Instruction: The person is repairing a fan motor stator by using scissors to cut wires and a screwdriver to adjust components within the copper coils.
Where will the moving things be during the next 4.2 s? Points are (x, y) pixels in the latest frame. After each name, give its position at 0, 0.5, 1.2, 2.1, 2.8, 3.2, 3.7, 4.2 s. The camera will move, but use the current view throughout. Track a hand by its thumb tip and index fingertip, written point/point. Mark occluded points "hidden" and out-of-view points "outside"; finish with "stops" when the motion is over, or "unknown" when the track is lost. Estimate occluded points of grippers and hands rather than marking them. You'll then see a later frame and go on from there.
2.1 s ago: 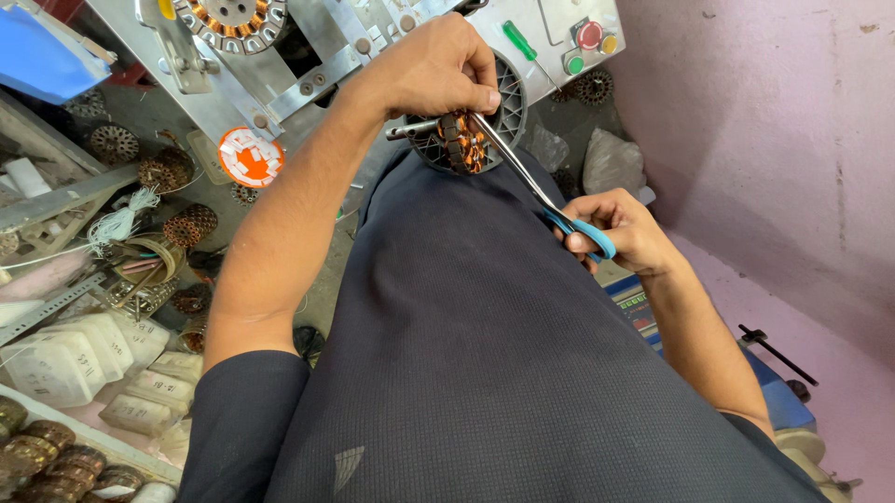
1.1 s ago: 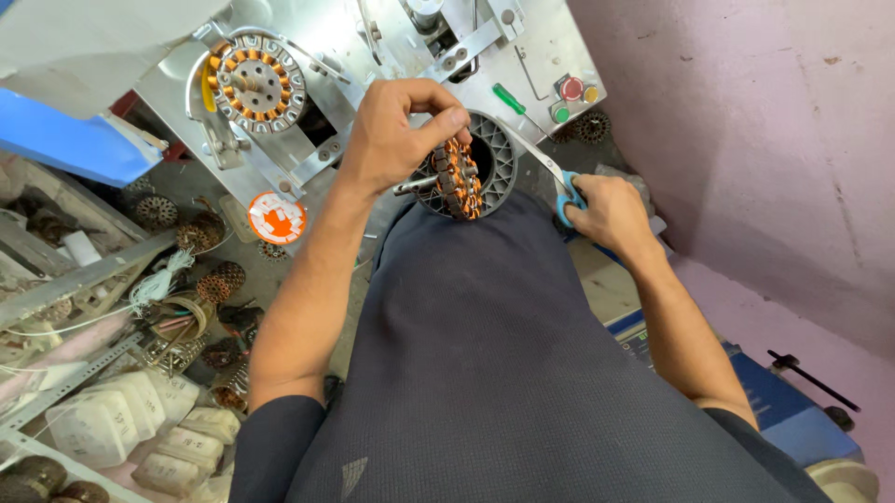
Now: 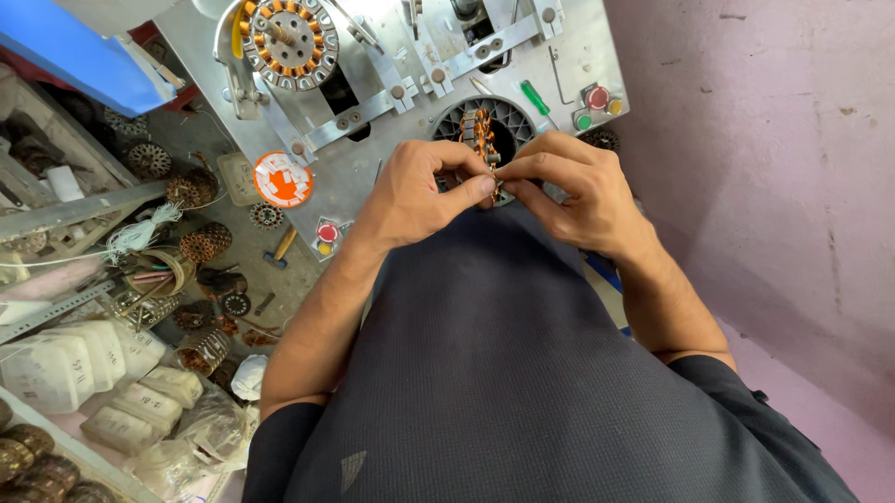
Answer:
copper-wound stator with steel shaft: (478, 144) (478, 154) (476, 155) (474, 164) (481, 174) (498, 178) (519, 134) (482, 123)
left hand: (488, 181)/(487, 182) (478, 173)/(473, 165) (479, 195)/(478, 184) (469, 195)/(467, 184) (462, 176)/(459, 165) (479, 174)/(488, 125) (495, 146)/(503, 125) (465, 153)/(464, 122)
right hand: (511, 185)/(507, 171) (525, 197)/(509, 181) (498, 191)/(499, 180) (491, 190)/(496, 183) (514, 150)/(520, 150) unknown

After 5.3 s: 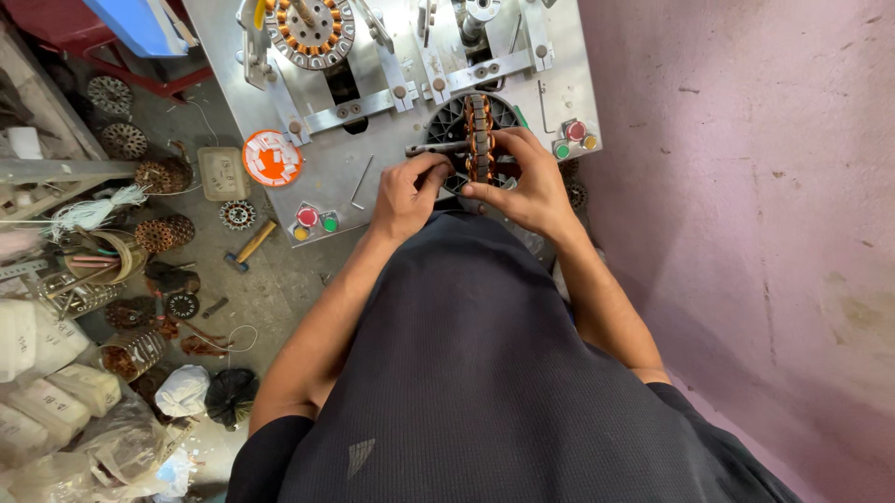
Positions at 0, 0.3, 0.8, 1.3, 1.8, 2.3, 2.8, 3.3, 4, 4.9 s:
copper-wound stator with steel shaft: (480, 141) (482, 143) (486, 154) (480, 160) (467, 168) (470, 150) (470, 158) (469, 161) (473, 161) (482, 170)
green-handled screwdriver: (522, 117) (522, 117) (522, 117) (535, 121) (605, 131) (547, 165) (509, 187) (533, 155) (495, 160) (617, 147)
left hand: (443, 169)/(447, 164) (445, 176)/(445, 172) (481, 196)/(461, 126) (493, 196)/(492, 121) (488, 206)/(475, 120) (488, 190)/(475, 111) (465, 172)/(480, 148) (461, 162)/(479, 142) (466, 160)/(478, 134) (309, 176)/(301, 168)
right hand: (464, 193)/(486, 137) (466, 193)/(492, 135) (553, 122)/(567, 100) (542, 131)/(545, 120) (576, 135)/(621, 113) (513, 165)/(591, 139) (490, 177)/(529, 191) (503, 155)/(551, 128) (485, 152)/(500, 126) (596, 138)/(639, 117)

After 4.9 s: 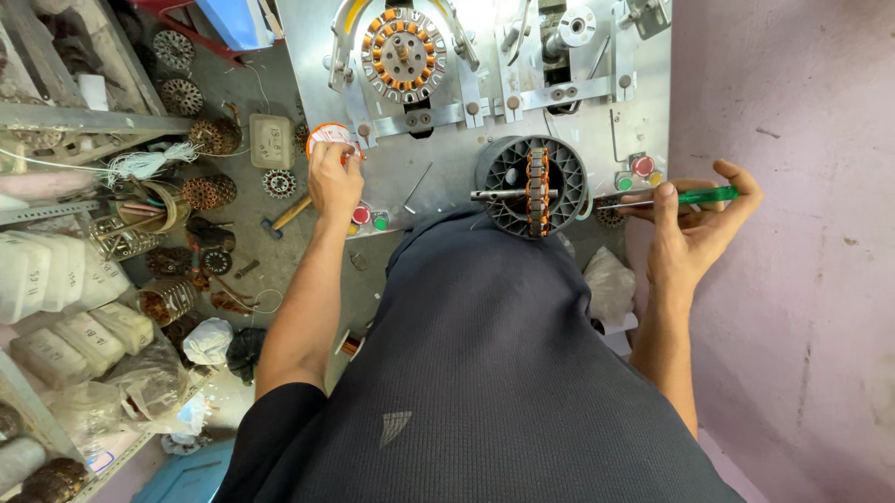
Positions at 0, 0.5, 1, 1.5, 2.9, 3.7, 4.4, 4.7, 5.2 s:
green-handled screwdriver: (685, 197) (684, 199) (678, 198) (662, 216) (597, 221) (570, 210) (574, 187) (565, 183) (594, 173)
small white insulation strip: hidden hidden hidden (337, 147) (563, 196) (548, 181) (541, 181) hidden hidden
left hand: (356, 159)/(349, 150) (356, 158)/(347, 150) (360, 163)/(354, 156) (346, 144)/(342, 132) (532, 193)/(540, 164) (532, 185)/(548, 159) (528, 179)/(541, 163) (530, 180)/(545, 161) (533, 197)/(548, 158)
right hand: (664, 183)/(715, 170) (665, 185)/(711, 172) (660, 184)/(703, 169) (670, 184)/(683, 168) (569, 197)/(580, 189) (553, 187)/(556, 182) (548, 185)/(549, 173) (547, 192)/(547, 180) (549, 183)/(558, 176)

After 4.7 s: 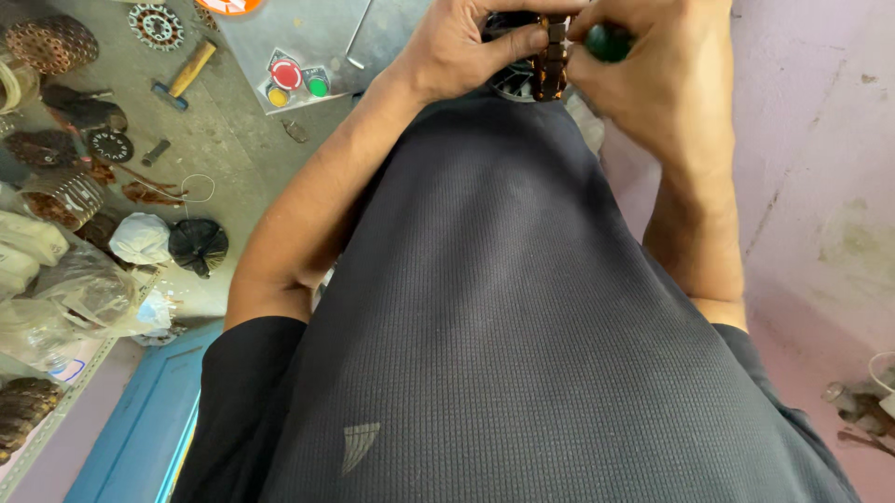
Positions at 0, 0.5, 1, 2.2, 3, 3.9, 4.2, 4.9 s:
green-handled screwdriver: (606, 42) (650, 24) (646, 21) (658, 113) (726, 49) (769, 42) (620, 61) (505, 136)
left hand: (549, 39)/(574, 6) (553, 67)/(579, 1) (542, 73)/(555, 9) (559, 41)/(578, 7) (560, 35)/(594, 6) (526, 19)/outside outside outside
right hand: (577, 57)/(581, 38) (579, 43)/(594, 31) (572, 50)/(598, 35) (622, 87)/(697, 136) (664, 39)/(804, 20) (711, 18)/(775, 1) (609, 23)/(605, 25) (580, 68)/(560, 71)

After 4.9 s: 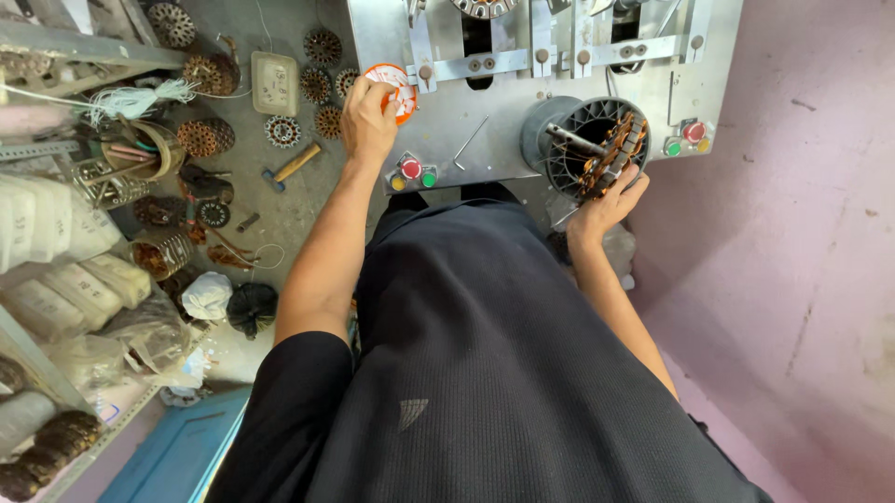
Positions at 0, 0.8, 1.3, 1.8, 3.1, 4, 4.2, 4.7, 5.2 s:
copper-wound stator with steel shaft: (614, 155) (589, 155) (589, 155) (589, 155) (613, 157) (610, 157) (612, 158) (616, 153) (632, 152)
green-handled screwdriver: (571, 214) (509, 250) (618, 261) (628, 229) (639, 187) (671, 158) (676, 160) (699, 195) (676, 219)
small white insulation strip: hidden (454, 180) (582, 217) (611, 199) (638, 155) hidden hidden hidden hidden
left hand: (394, 102)/(389, 89) (452, 170)/(457, 162) (573, 215)/(577, 208) (607, 198)/(624, 181) (618, 147)/(651, 140) (606, 163)/(652, 124) (611, 161)/(655, 120) (595, 201)/(668, 102) (619, 158)/(664, 130)
right hand: (638, 167)/(620, 168) (500, 220)/(500, 207) (586, 226)/(602, 218) (610, 202)/(624, 197) (634, 164)/(645, 157) (620, 158)/(636, 153) (622, 157)/(645, 151) (714, 185)/(737, 188) (652, 196)/(712, 231)

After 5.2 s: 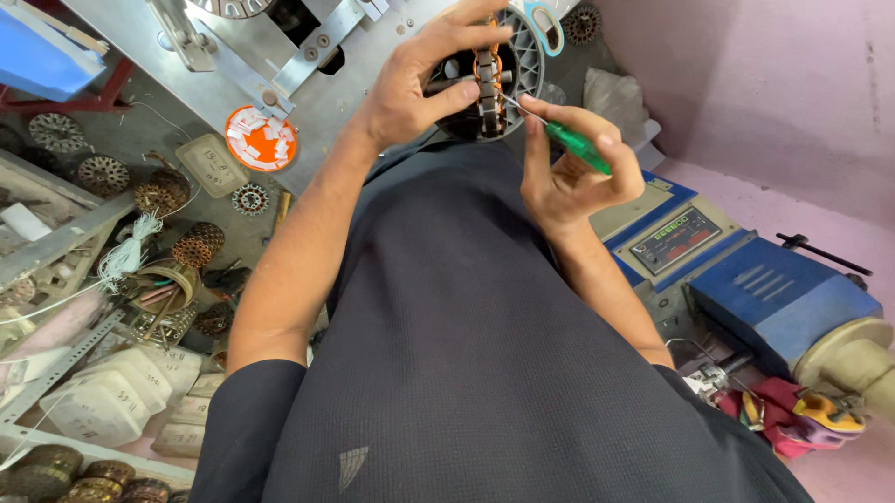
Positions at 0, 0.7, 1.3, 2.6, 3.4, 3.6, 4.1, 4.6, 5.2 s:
copper-wound stator with steel shaft: (488, 78) (494, 74) (494, 75) (448, 87) stops
green-handled screwdriver: (562, 136) (601, 65) (578, 8) (519, 143) (463, 175) (485, 166) (467, 159) (522, 133) (553, 125)
small white insulation strip: hidden hidden hidden hidden (415, 163) (415, 154) (416, 158) (459, 113) (498, 101)
left hand: (478, 95)/(497, 36) (480, 76)/(506, 47) (489, 73)/(510, 46) (288, 137)/(279, 135) (394, 164)/(387, 157) (398, 160)/(390, 145) (401, 162)/(390, 158) (402, 123)/(390, 100) (295, 30)/(245, 13)
right hand: (531, 118)/(599, 136) (560, 59)/(634, 43) (538, 35)/outside (556, 58)/(535, 73) (422, 170)/(417, 145) (425, 154)/(427, 143) (427, 155)/(427, 145) (470, 115)/(474, 104) (502, 109)/(511, 94)

